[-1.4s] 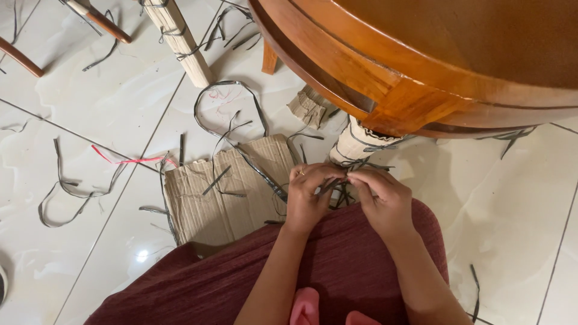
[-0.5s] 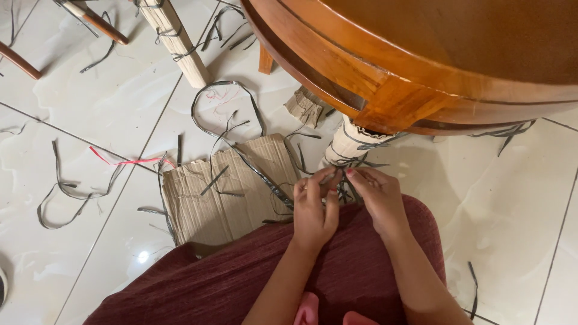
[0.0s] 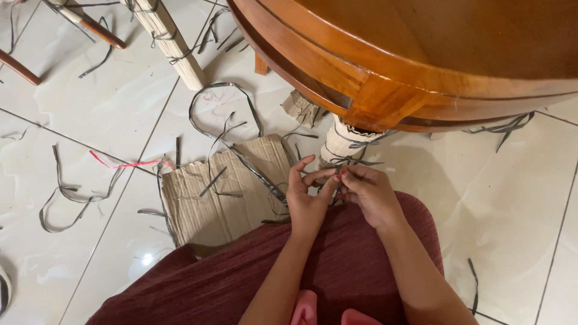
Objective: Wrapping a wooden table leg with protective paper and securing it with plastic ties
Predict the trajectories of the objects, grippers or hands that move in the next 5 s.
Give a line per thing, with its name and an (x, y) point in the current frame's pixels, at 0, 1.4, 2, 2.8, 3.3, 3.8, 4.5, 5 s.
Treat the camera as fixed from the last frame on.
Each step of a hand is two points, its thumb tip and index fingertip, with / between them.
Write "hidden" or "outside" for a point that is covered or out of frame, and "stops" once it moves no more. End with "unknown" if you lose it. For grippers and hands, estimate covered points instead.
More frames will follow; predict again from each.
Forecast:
black plastic tie: (338, 175) (335, 179) (340, 179) (325, 168) (331, 180) (326, 187) (319, 182) (320, 180)
left hand: (336, 178)/(313, 155) (322, 187)/(325, 180) (326, 187)/(319, 179) (295, 154)/(301, 146) (324, 196)/(320, 193) (308, 193)/(327, 181) (323, 189)/(326, 191) (319, 182)/(320, 181)
right hand: (335, 171)/(337, 170) (343, 186)/(339, 177) (355, 175)/(362, 165) (356, 167)/(356, 165) (349, 190)/(351, 178) (325, 203)/(334, 214) (331, 183)/(319, 170) (333, 187)/(332, 181)

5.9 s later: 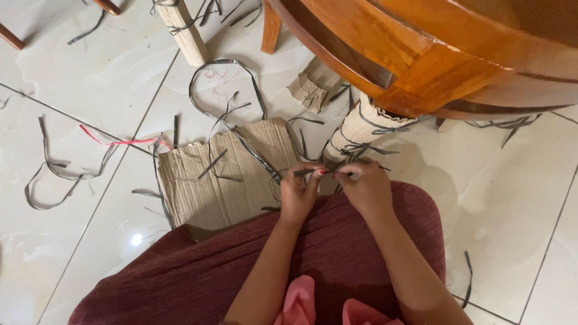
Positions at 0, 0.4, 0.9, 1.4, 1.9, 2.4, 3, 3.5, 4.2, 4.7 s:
black plastic tie: (329, 171) (330, 169) (330, 173) (321, 152) (314, 147) (309, 151) (324, 152) (317, 160) (317, 156) (317, 154)
left hand: (322, 169)/(322, 169) (330, 179)/(326, 179) (335, 180)/(333, 181) (307, 149)/(310, 151) (297, 147)/(303, 150) (294, 128)/(298, 133) (319, 152)/(314, 146) (316, 153)/(319, 152) stops
right hand: (338, 175)/(338, 173) (341, 171)/(337, 173) (331, 160)/(335, 167) (334, 148)/(334, 163) (328, 147)/(326, 159) (324, 173)/(330, 184) (339, 175)/(347, 193) (312, 191)/(324, 200) (321, 157)/(320, 158) (318, 155)/(320, 155)

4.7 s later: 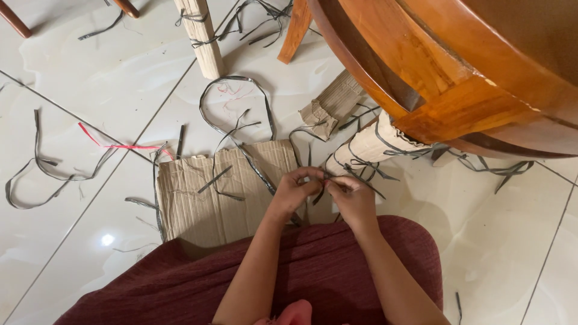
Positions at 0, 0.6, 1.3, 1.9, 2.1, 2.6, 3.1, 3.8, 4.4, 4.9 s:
round wooden table: (474, 56) (474, 56) (474, 56) (474, 56) (474, 56) (474, 56) (504, 32) (570, 33) (520, 64) (520, 64)
black plastic tie: (325, 181) (326, 176) (327, 178) (326, 178) (330, 177) (326, 168) (403, 200) stops
black plastic tie: (298, 131) (298, 131) (298, 131) (298, 131) (298, 131) (298, 131) (298, 131) (298, 131) (323, 163) (315, 159)
left hand: (322, 181)/(325, 174) (326, 177)/(327, 182) (328, 182)/(328, 175) (314, 169)/(311, 172) (315, 164)/(312, 169) (296, 166)/(299, 167) (304, 178)/(308, 173) (320, 185)/(324, 183) (312, 179)/(317, 179) (303, 173)/(305, 167)
right hand: (327, 182)/(328, 182) (326, 180)/(331, 175) (335, 186)/(339, 184) (335, 194)/(340, 190) (348, 193)/(354, 188) (335, 178)/(353, 170) (350, 168)/(363, 158) (418, 200)/(421, 179) (325, 184)/(329, 173) (330, 180)/(328, 168)

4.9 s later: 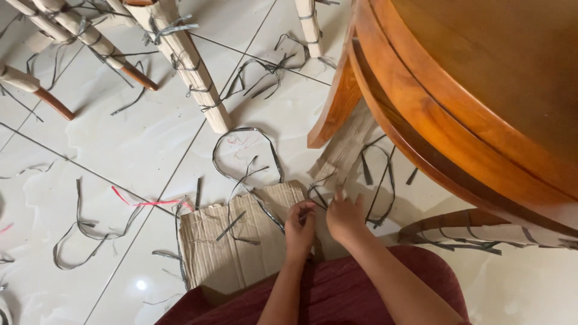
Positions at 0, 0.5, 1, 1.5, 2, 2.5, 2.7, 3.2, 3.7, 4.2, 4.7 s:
round wooden table: (492, 95) (492, 95) (492, 95) (492, 95) (492, 95) (492, 95) (492, 95) (516, 65) (517, 67) (497, 64) (539, 39)
narrow cardboard strip: (346, 149) (382, 181) (370, 185) (367, 201) (357, 210) (288, 202) (261, 219) (263, 206) (274, 256) stops
black plastic tie: (321, 199) (326, 217) (320, 222) (346, 238) (336, 226) (332, 242) (325, 242) (328, 243) (327, 249) stops
left hand: (311, 213)/(313, 206) (313, 215)/(318, 208) (298, 217)/(310, 212) (329, 208)/(332, 191) (328, 233)/(325, 239) (301, 249)/(303, 215) (305, 262)/(305, 249) (309, 250)/(303, 241) (303, 166)/(301, 137) (288, 109)/(320, 101) (340, 134)/(354, 146)
right hand: (338, 218)/(336, 205) (337, 232)/(331, 218) (326, 251)/(317, 221) (355, 245)/(347, 227) (333, 229)/(343, 213) (315, 255)/(309, 254) (332, 228)/(320, 213) (475, 185)/(474, 128) (475, 223)/(489, 169) (488, 249)/(488, 191) outside/(556, 208)

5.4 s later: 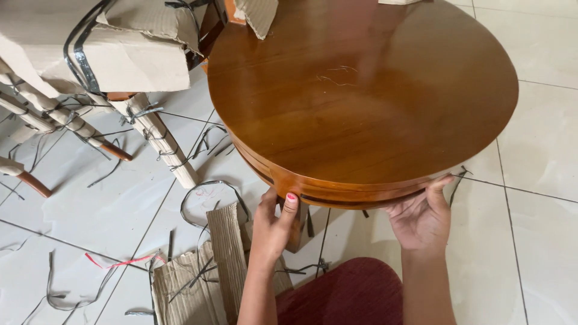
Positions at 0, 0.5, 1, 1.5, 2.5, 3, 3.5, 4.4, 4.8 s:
round wooden table: (363, 95) (371, 93) (376, 97) (387, 98) (349, 108) stops
narrow cardboard strip: (228, 248) (228, 248) (228, 248) (228, 248) (227, 253) (198, 254) (238, 232) (293, 234) (298, 231)
black plastic tie: (298, 270) (298, 270) (298, 270) (298, 270) (298, 270) (279, 271) (261, 273) (295, 262) (277, 281)
left hand: (295, 190)/(290, 181) (260, 263)/(262, 241) (234, 205)/(247, 188) (265, 168)/(281, 158) (244, 307)/(249, 299) (211, 264)/(216, 259) (262, 296)/(255, 269) (297, 276)/(300, 271) (287, 294)/(289, 293)
right hand: (452, 172)/(415, 152) (295, 229)/(308, 223) (292, 234)/(305, 221) (313, 237)/(323, 230) (286, 272)/(300, 271) (261, 264)/(244, 231) (259, 230)/(263, 218) (312, 240)/(322, 249) (317, 239)/(349, 255)

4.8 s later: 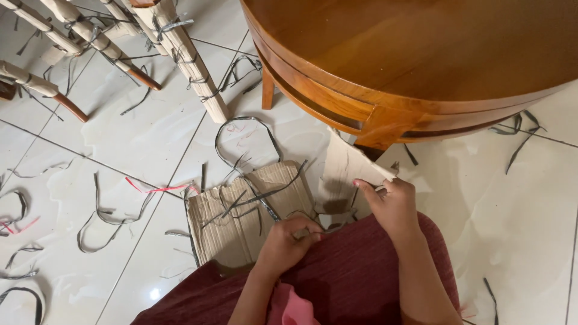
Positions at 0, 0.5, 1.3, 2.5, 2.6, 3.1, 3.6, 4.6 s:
narrow cardboard strip: (346, 172) (356, 172) (381, 162) (369, 164) (374, 165) (365, 165) (368, 151) (372, 150)
black plastic tie: (312, 221) (306, 235) (352, 173) (402, 166) (415, 161) (396, 163) (336, 159) (326, 165)
left hand: (320, 235)/(322, 234) (327, 237)/(325, 237) (364, 181)/(362, 181) (353, 156)/(342, 155) (350, 160)/(340, 151) (354, 159)/(325, 189) (341, 143)/(339, 160) (351, 158)/(339, 149)
right hand: (357, 185)/(393, 204) (356, 191)/(370, 191) (381, 179)/(373, 181) (423, 178)/(422, 180) (421, 169)/(420, 172) (379, 168)/(390, 131) (344, 146)/(367, 124) (349, 148)/(395, 116)

